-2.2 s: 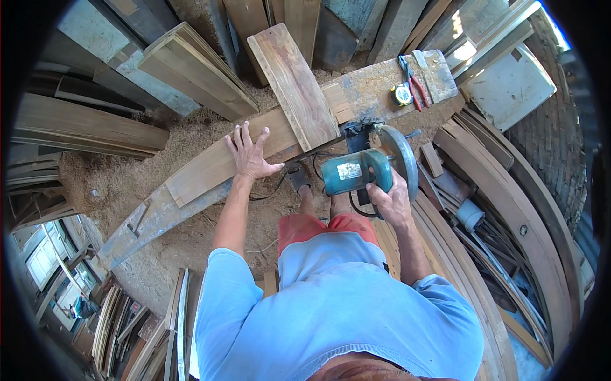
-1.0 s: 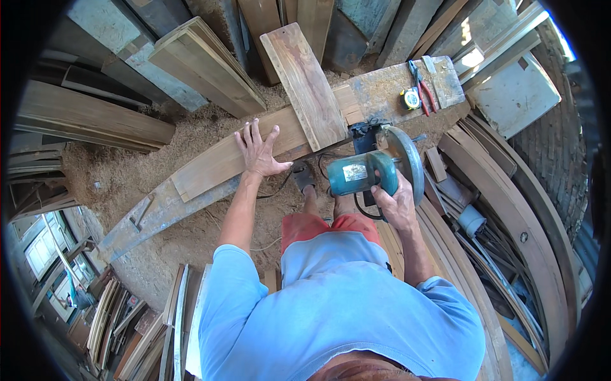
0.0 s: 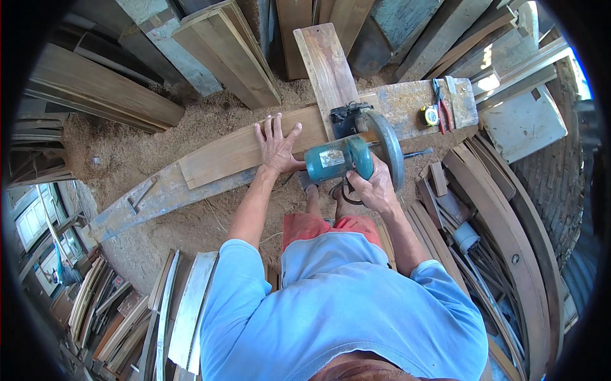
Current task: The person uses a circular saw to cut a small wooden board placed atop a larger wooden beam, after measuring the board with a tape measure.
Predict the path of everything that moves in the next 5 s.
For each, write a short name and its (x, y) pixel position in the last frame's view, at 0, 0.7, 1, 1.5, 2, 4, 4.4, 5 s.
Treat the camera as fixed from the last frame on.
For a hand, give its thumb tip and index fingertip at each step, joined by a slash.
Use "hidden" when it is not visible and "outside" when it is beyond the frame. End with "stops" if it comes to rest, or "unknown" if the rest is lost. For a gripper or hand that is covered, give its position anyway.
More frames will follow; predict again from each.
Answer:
teal circular saw: (350, 155) (344, 135) (344, 127) (341, 119) (340, 111) (408, 191) (389, 187) (383, 173)
left hand: (306, 164)/(299, 126) (305, 166)/(301, 125) (305, 165)/(300, 122) (305, 164)/(299, 126) (304, 165)/(299, 127) (284, 168)/(288, 124) stops
right hand: (352, 174)/(351, 161) (345, 151)/(345, 140) (343, 142)/(344, 133) (340, 131)/(342, 124) (336, 122)/(339, 115) (392, 189)/(393, 189) (365, 183)/(367, 178) (389, 155)/(389, 156)

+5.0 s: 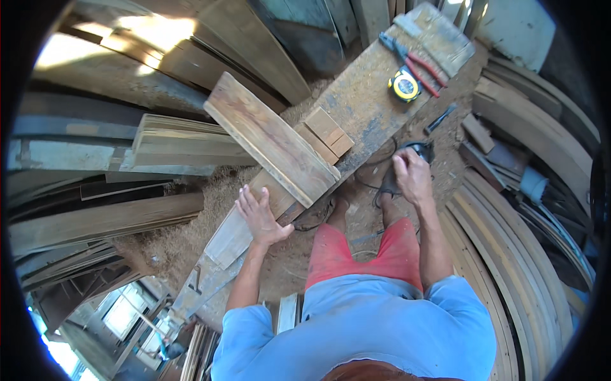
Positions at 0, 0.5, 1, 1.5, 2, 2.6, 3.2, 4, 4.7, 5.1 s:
wooden T-square saw guide: (272, 141) (267, 146) (199, 194) (202, 260) (216, 251) (201, 257) stops
small wooden offcut: (328, 131) (342, 117) (368, 93) (424, 110) (186, 227) hidden hidden hidden hidden hidden
yellow tape measure: (404, 86) (404, 86) (404, 86) (404, 86) (404, 86) (404, 86) (404, 87) (319, 186) (300, 191) (245, 210)
left hand: (290, 223)/(265, 187) (281, 205)/(277, 182) (235, 236)/(233, 233) (240, 275)/(244, 274) (250, 272)/(256, 270) (264, 226)/(240, 216) (288, 224)/(258, 204) (295, 195)/(296, 189) (239, 243)/(248, 241) (267, 225)/(289, 235)
right hand: (393, 158)/(395, 155) (347, 132)/(360, 122) (357, 120)/(368, 106) (424, 101)/(423, 97) (210, 209)/(204, 193) (325, 136)/(334, 127) (402, 102)/(410, 66) (311, 177)/(315, 163) (313, 197)/(298, 181) (258, 207)/(248, 195)

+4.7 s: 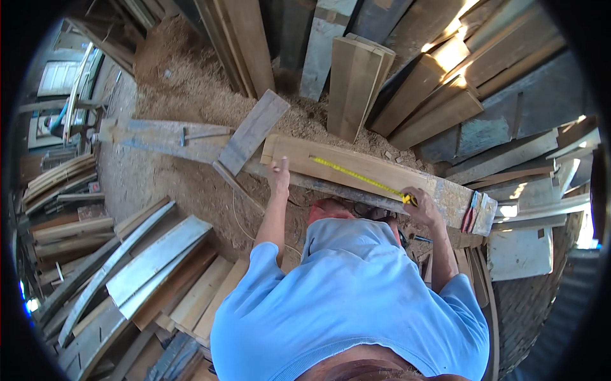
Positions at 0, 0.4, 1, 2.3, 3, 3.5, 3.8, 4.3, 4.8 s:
light wooden board: (342, 167) (333, 172) (341, 174) (361, 177) (351, 173) (364, 172) stops
yellow tape measure: (409, 199) (355, 163) (424, 176) (449, 187) (428, 197) (438, 206) (439, 206) (436, 205) (432, 208)
left hand: (287, 161)/(287, 166) (304, 172)/(303, 193) (310, 172)/(298, 185) (305, 188)/(296, 179) (296, 176)/(293, 179) (254, 160)/(252, 156) (251, 154)/(250, 152) (249, 155)/(248, 154) (252, 156)/(250, 157)
right hand: (403, 206)/(402, 192) (358, 170)/(357, 156) (417, 186)/(415, 171) (438, 197)/(437, 180) (423, 205)/(420, 193) (430, 212)/(426, 197) (430, 213)/(426, 198) (428, 213)/(425, 198) (425, 215)/(422, 201)

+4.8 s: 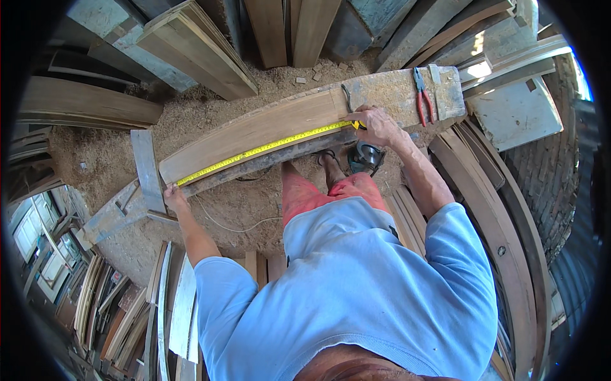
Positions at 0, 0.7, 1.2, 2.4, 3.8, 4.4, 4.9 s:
light wooden board: (256, 136) (256, 136) (258, 137) (38, 86) (229, 5) stops
yellow tape measure: (358, 125) (365, 134) (389, 103) hidden (398, 108) stops
bundle of thin wooden boards: (313, 30) (313, 30) (313, 30) (313, 30) (313, 30) (314, 8) (292, 48)
left hand: (174, 183)/(174, 184) (229, 155)/(198, 144) (263, 157)/(258, 111) (155, 122)/(149, 72) (255, 167)/(229, 155) (258, 162)/(221, 141) (257, 162)/(220, 142)
right hand: (361, 132)/(348, 118) (362, 143)/(355, 128) (385, 106)/(399, 88) unknown

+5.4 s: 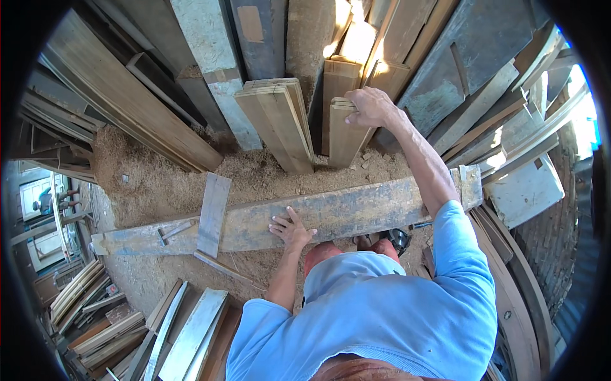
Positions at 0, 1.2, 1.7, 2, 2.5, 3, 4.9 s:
bundle of thin wooden boards: (347, 131) (375, 140) (347, 175) (351, 241) (360, 235) (384, 235) (320, 211)
right hand: (351, 120)/(353, 104) (376, 135)/(380, 131) (356, 171)/(354, 163) (356, 244)/(352, 218) (382, 301)/(388, 279) (434, 255)/(444, 240) (406, 211)/(407, 208)

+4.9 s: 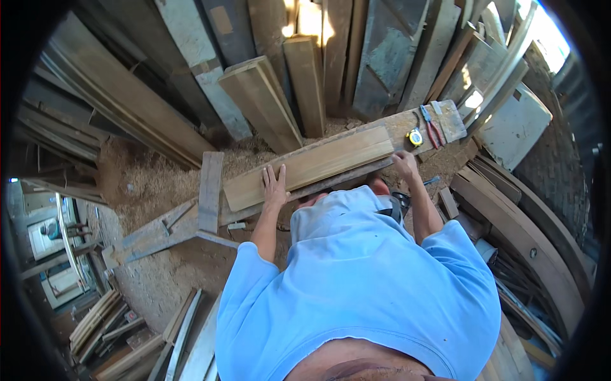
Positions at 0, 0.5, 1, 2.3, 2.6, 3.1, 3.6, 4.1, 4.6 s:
wooden T-square saw guide: (210, 192) (210, 192) (210, 192) (210, 192) (210, 192) (210, 192) (203, 192) (244, 139) (347, 125)
left hand: (290, 193)/(286, 163) (278, 189)/(285, 158) (275, 185)/(282, 157) (297, 188)/(299, 153) (312, 194)/(310, 181) (267, 256)/(271, 260) (219, 221)/(220, 222) (281, 177)/(276, 169) (335, 182)/(326, 151)
right hand: (394, 155)/(396, 154) (382, 190)/(383, 191) (370, 197)/(374, 203) (391, 284)/(310, 274) (350, 169)/(349, 176) (394, 200)/(394, 206) (356, 167)/(358, 171) (312, 164)/(311, 160) (375, 162)/(373, 161)

